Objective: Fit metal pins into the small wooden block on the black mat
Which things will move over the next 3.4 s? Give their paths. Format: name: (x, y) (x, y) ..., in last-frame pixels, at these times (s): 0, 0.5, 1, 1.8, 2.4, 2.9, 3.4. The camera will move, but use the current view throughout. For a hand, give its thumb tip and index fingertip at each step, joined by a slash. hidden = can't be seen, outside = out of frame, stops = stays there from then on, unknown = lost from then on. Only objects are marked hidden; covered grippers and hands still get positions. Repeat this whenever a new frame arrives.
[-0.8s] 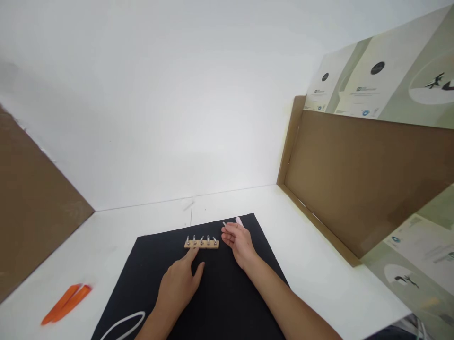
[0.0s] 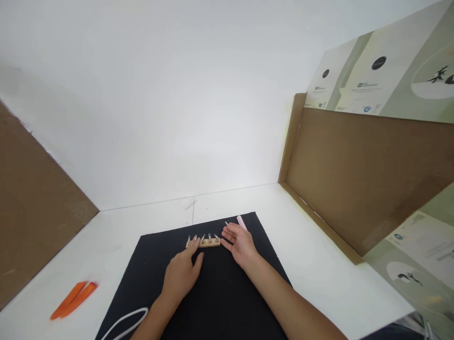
small white stick: (227, 225) (228, 222) (214, 227) (205, 243) (202, 246) stops
left hand: (200, 253)/(200, 237) (197, 248)/(197, 245) (200, 245)/(199, 241) (199, 245)/(201, 243) (197, 243)/(198, 242) (201, 245)/(203, 244) (202, 246)/(205, 245)
right hand: (228, 225)/(230, 224) (228, 222)/(231, 222) (217, 231)/(217, 227) (207, 245)/(211, 241) (207, 243)/(204, 246) (207, 247)/(202, 258) (206, 249)/(205, 260)

